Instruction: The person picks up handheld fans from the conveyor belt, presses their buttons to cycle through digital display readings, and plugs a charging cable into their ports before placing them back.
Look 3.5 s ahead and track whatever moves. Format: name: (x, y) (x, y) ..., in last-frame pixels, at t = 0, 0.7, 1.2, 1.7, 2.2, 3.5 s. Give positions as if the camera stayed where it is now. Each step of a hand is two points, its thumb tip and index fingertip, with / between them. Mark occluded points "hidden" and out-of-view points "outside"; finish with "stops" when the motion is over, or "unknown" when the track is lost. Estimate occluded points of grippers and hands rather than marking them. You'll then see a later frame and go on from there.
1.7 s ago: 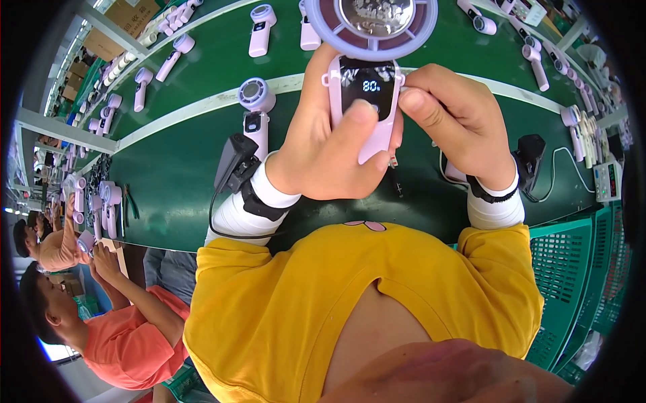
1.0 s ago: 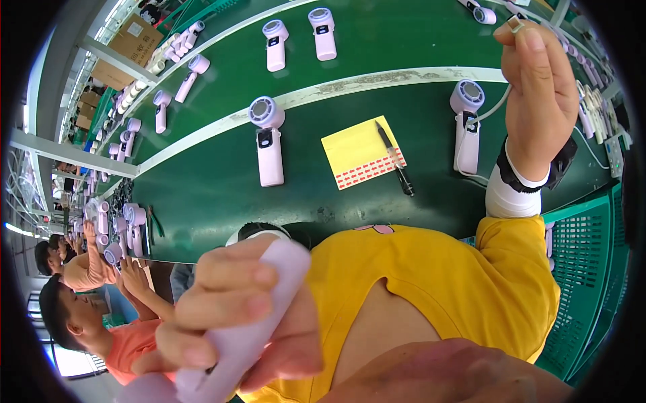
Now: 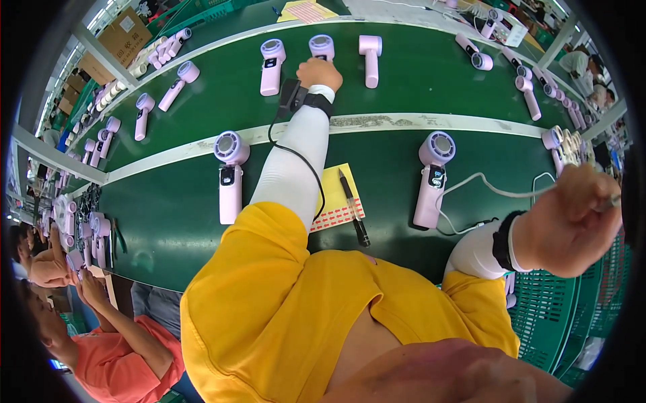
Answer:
lilac handheld fan: (321, 54) (363, 201) (348, 207) (365, 206) (177, 391) (307, 181)
white charging cable: (500, 191) (405, 237) (401, 232) (397, 228) (385, 201) (383, 259)
left hand: (329, 61)/(320, 63) (377, 234)/(357, 191) (355, 208)/(348, 180) (375, 246)/(378, 212) outside/(108, 343) (306, 212)/(315, 125)
right hand: (614, 217)/(600, 180) (489, 169)/(427, 85) (388, 131)/(342, 146) (458, 134)/(412, 107) (395, 120)/(368, 123) (355, 212)/(369, 213)

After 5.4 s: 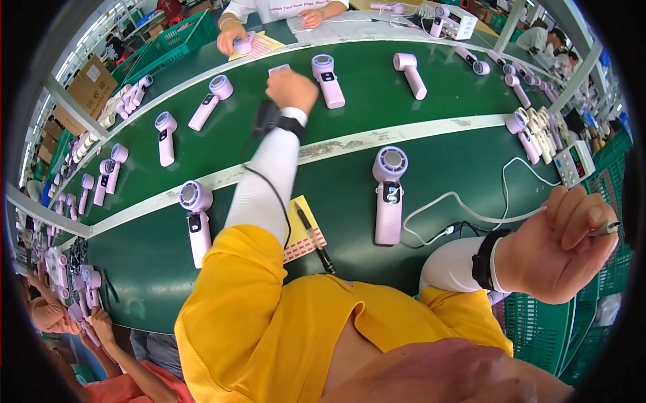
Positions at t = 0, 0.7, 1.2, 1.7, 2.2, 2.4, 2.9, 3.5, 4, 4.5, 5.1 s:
lilac handheld fan: (281, 75) (290, 106) stops
lilac handheld fan: (327, 81) (251, 143) (246, 223) (267, 225) (284, 227) (280, 225) (282, 239) (273, 297) outside hidden (101, 360)
white charging cable: (474, 215) (402, 254) (334, 248) (325, 227) (359, 226) (335, 225) (317, 246) (273, 285) (196, 346) (337, 352) (166, 361)
left hand: (309, 93)/(293, 84) (273, 164)/(266, 141) (255, 257)/(247, 206) (275, 272)/(263, 208) (288, 273)/(282, 206) (288, 268)/(283, 197) (300, 277)/(296, 209) (304, 297)/(286, 257) unknown
right hand: (609, 248)/(594, 220) (530, 279)/(492, 223) (372, 212)/(352, 192) (363, 142)/(340, 135) (418, 127)/(391, 113) (352, 132)/(334, 120) (317, 161)/(287, 139) (265, 244)/(248, 209) (197, 385)/(194, 325) (182, 338)/(184, 325) (173, 400)/(204, 366)

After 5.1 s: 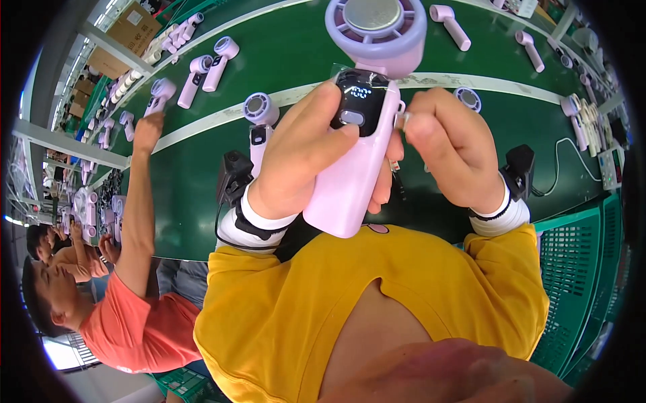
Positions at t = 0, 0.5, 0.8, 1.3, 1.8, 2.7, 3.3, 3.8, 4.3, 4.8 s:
lilac handheld fan: (361, 109) (377, 98) (392, 93) (160, 310) (344, 19) (441, 13) stops
lilac handheld fan: (466, 101) (466, 101) (466, 101) (466, 101) (466, 101) (462, 129) (421, 98) (407, 126) (422, 125) (152, 366)
white charging cable: (404, 120) (406, 112) (411, 98) (467, 131) (518, 141) (531, 153) (474, 125) (441, 154) (501, 84) (390, 64)
left hand: (347, 123)/(375, 102) (361, 132)/(384, 86) (370, 121)/(374, 63) (190, 321)/(95, 244) (350, 25)/(353, 15) (474, 141)/(457, 113) (429, 136)/(414, 106) (401, 171)/(378, 128) (413, 178)/(413, 128) (121, 384)/(77, 281)
right hand: (421, 129)/(411, 138) (407, 129)/(413, 134) (410, 119)/(414, 123) (489, 64)/(471, 62) unknown

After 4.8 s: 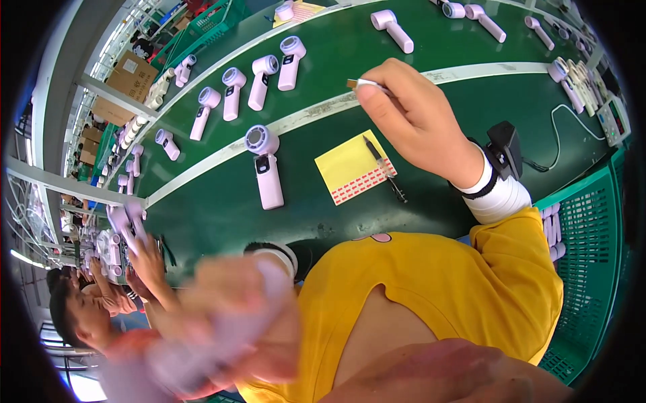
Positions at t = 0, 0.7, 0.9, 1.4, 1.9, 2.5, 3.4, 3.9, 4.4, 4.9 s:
lilac handheld fan: (202, 348) (268, 113) (337, 111) (343, 102) (305, 96) (229, 114) (390, 34) stops
lilac handheld fan: (261, 83) (261, 83) (261, 83) (261, 83) (261, 83) (261, 83) (317, 55) (369, 89) (368, 108) (357, 122)
white charging cable: (371, 86) (370, 104) (375, 116) (378, 102) (423, 142) (475, 109) (486, 97) (423, 107) (416, 121) (410, 123)
left hand: (173, 361)/(144, 273) (260, 161)/(273, 109) (332, 145)/(356, 101) (358, 146)/(354, 97) (325, 118)/(304, 64) (284, 173)/(261, 118) (328, 66)/(323, 66) (380, 124)/(372, 103) (384, 142)/(380, 112) (372, 149)/(371, 116)
right hand: (373, 97)/(368, 88) (377, 118)/(376, 116) (388, 120)/(386, 127) (379, 115)/(392, 127) (397, 84)/(397, 96) (554, 48)/(524, 32) unknown

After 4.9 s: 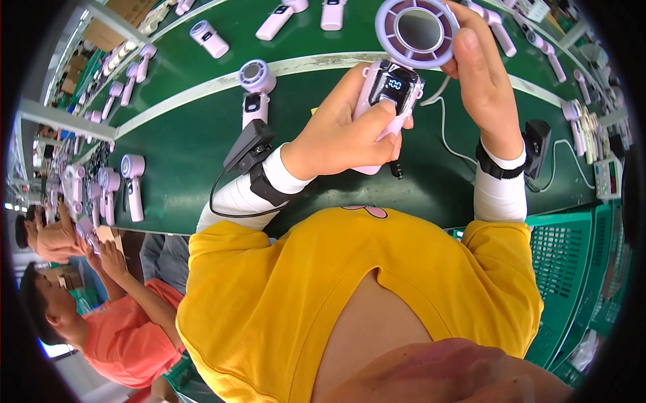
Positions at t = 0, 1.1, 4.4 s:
lilac handheld fan: (396, 83) (146, 143) (227, 133)
white charging cable: (442, 103) (459, 110) (456, 112)
left hand: (393, 117)/(397, 83) (169, 111)/(160, 117) (242, 148)/(226, 105)
right hand: (463, 32)/(437, 13) (559, 47)/(533, 25) (543, 63)/(515, 38)

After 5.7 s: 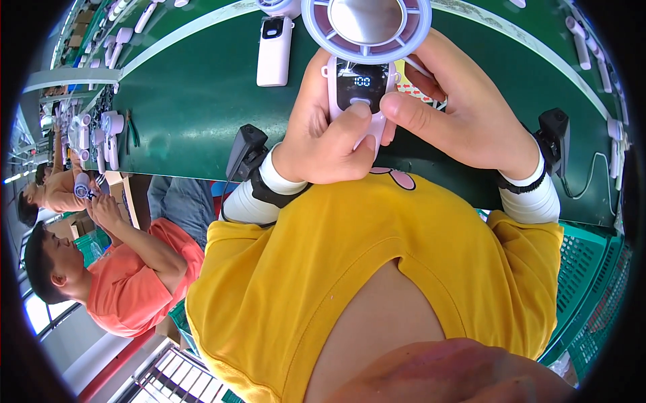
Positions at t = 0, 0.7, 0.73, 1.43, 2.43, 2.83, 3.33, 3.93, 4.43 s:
lilac handheld fan: (362, 71) (354, 66) (354, 66) (359, 66) (366, 66) (368, 68) (369, 67) (374, 34) (375, 35)
white charging cable: (416, 68) (409, 60) (408, 60) (410, 59) (411, 64) (412, 64) (413, 62) (505, 66) (501, 99)
left hand: (365, 128)/(357, 37) (359, 114)/(351, 34) (360, 115)/(351, 34) (366, 119)/(356, 39) (376, 114)/(364, 49) (375, 114)/(367, 53) (379, 115)/(371, 51) (380, 44)/(368, 35) (345, 7)/outside
right hand: (387, 104)/(377, 40) (383, 94)/(369, 36) (383, 93)/(369, 36) (385, 92)/(371, 37) (382, 97)/(372, 47) (381, 97)/(371, 45) (385, 96)/(377, 54) outside outside

